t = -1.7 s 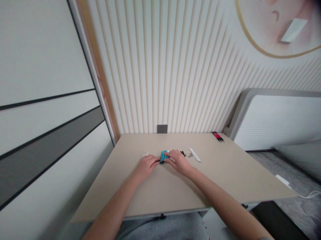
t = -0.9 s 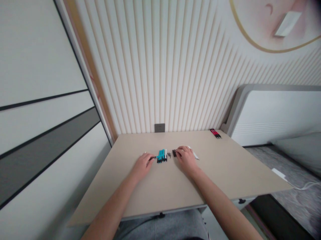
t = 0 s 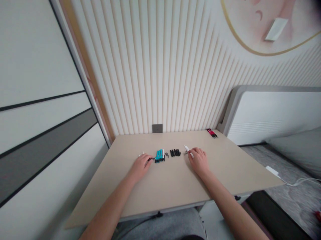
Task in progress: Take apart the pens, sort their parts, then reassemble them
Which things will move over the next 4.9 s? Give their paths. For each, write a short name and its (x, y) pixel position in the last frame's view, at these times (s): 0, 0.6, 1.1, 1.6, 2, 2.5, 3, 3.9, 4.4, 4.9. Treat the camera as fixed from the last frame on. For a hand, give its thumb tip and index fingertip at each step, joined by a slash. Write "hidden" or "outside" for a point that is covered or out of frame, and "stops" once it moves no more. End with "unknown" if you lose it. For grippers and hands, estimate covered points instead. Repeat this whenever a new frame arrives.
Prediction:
turquoise pen barrel with black clip: (155, 158) (155, 159) (155, 159) (156, 159) (152, 154) (142, 147) (140, 148) (142, 150) (143, 150) (152, 154)
left hand: (152, 161)/(154, 160) (152, 161)/(155, 160) (152, 161)/(155, 160) (152, 161)/(155, 160) (149, 157)/(150, 157) (140, 152)/(140, 151) (137, 153)/(139, 151) (138, 154)/(140, 153) (139, 155)/(141, 153) (147, 157)/(149, 156)
right hand: (190, 154)/(189, 154) (171, 158)/(170, 156) (169, 158)/(169, 157) (172, 155)/(170, 156) (170, 156)/(169, 156) (181, 151)/(179, 150) (150, 155)/(146, 155) (152, 150)/(150, 150) (149, 152)/(147, 154) (159, 152)/(156, 152)

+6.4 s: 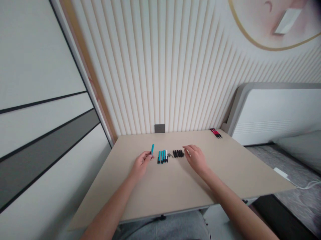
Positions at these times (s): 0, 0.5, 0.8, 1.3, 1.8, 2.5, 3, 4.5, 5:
turquoise pen barrel with black clip: (152, 150) (158, 158) (158, 158) (158, 157) (159, 160) (159, 160) (159, 160) (156, 158) (159, 159)
white pen refill: hidden (192, 151) (191, 149) (176, 156) (174, 160) (168, 159) (168, 159) (166, 155) (170, 158)
left hand: (152, 156)/(154, 155) (155, 160)/(157, 159) (155, 160)/(157, 159) (155, 160)/(157, 159) (157, 162)/(159, 161) (155, 163)/(157, 162) stops
right hand: (185, 151)/(182, 149) (195, 156)/(197, 158) (196, 154)/(197, 157) (186, 158)/(183, 158) (183, 161)/(179, 161) (171, 160)/(168, 160) (171, 159)/(170, 161) (175, 156)/(174, 158) (178, 157)/(176, 159)

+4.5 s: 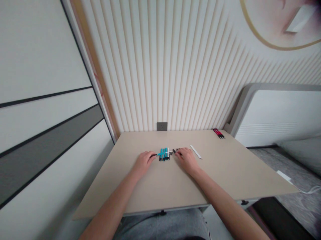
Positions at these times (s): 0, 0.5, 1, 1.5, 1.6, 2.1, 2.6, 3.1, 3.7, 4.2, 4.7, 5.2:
turquoise pen barrel with black clip: (159, 155) (161, 156) (161, 157) (163, 159) (163, 160) (161, 157) (161, 157) (161, 157) (161, 156) (159, 155) (162, 158) (164, 159)
white pen refill: (168, 153) (172, 156) (173, 157) (172, 160) (172, 161) hidden hidden hidden hidden hidden hidden hidden
black pen grip section: hidden hidden hidden hidden hidden hidden hidden hidden (176, 152) (180, 152) (175, 156) (173, 159)
right hand: (177, 154)/(176, 155) (180, 155)/(178, 157) (179, 156)/(178, 158) (176, 161)/(174, 159) (176, 161)/(173, 159) (191, 153)/(189, 150) (191, 153)/(189, 154) (190, 153)/(188, 151) (177, 153)/(176, 154) (183, 154)/(181, 153) (179, 157)/(176, 157) (177, 158)/(174, 158)

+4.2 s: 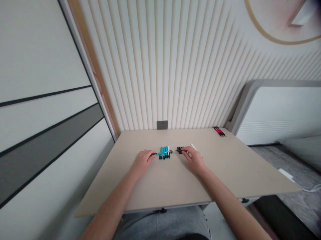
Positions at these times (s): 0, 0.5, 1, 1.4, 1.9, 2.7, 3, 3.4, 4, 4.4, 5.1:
turquoise pen barrel with black clip: (159, 153) (162, 156) (164, 157) (164, 158) (164, 157) (166, 157) (165, 155) (165, 155) (166, 157) (164, 154) (164, 154)
black pen grip section: (180, 151) (175, 155) (173, 157) (174, 158) (174, 157) (176, 157) (175, 155) (176, 154) (175, 157) (174, 153) (174, 152)
right hand: (183, 152)/(181, 151) (179, 156)/(176, 155) (177, 156)/(174, 156) (177, 156)/(176, 165) (176, 158)/(175, 156) (179, 154)/(179, 162) (178, 157)/(177, 154) (179, 156)/(177, 155) (178, 158)/(178, 163) (194, 150)/(193, 149) (184, 150)/(183, 150)

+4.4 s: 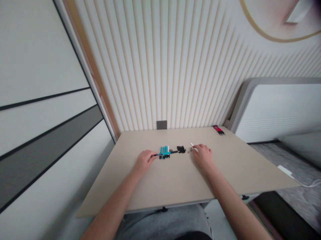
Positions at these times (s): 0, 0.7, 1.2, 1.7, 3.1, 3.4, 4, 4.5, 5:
right hand: (194, 149)/(192, 148) (184, 150)/(182, 149) (181, 153)/(180, 152) (180, 153)/(179, 154) (181, 154)/(179, 158) (180, 154)/(179, 155) (180, 155)/(178, 155) (180, 155)/(178, 157) (177, 159)/(175, 157)

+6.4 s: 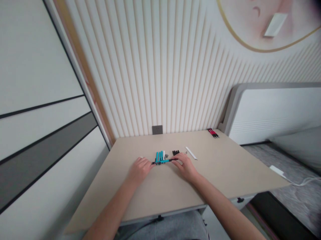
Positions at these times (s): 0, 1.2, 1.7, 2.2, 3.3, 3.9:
turquoise pen barrel with black clip: (164, 162) (208, 131) (209, 131) (208, 131) (210, 135) (210, 135)
right hand: (172, 162)/(171, 161) (212, 136)/(213, 137) (210, 135)/(212, 136) (213, 136)/(213, 137) (200, 151)/(197, 149) (199, 151)/(196, 150)

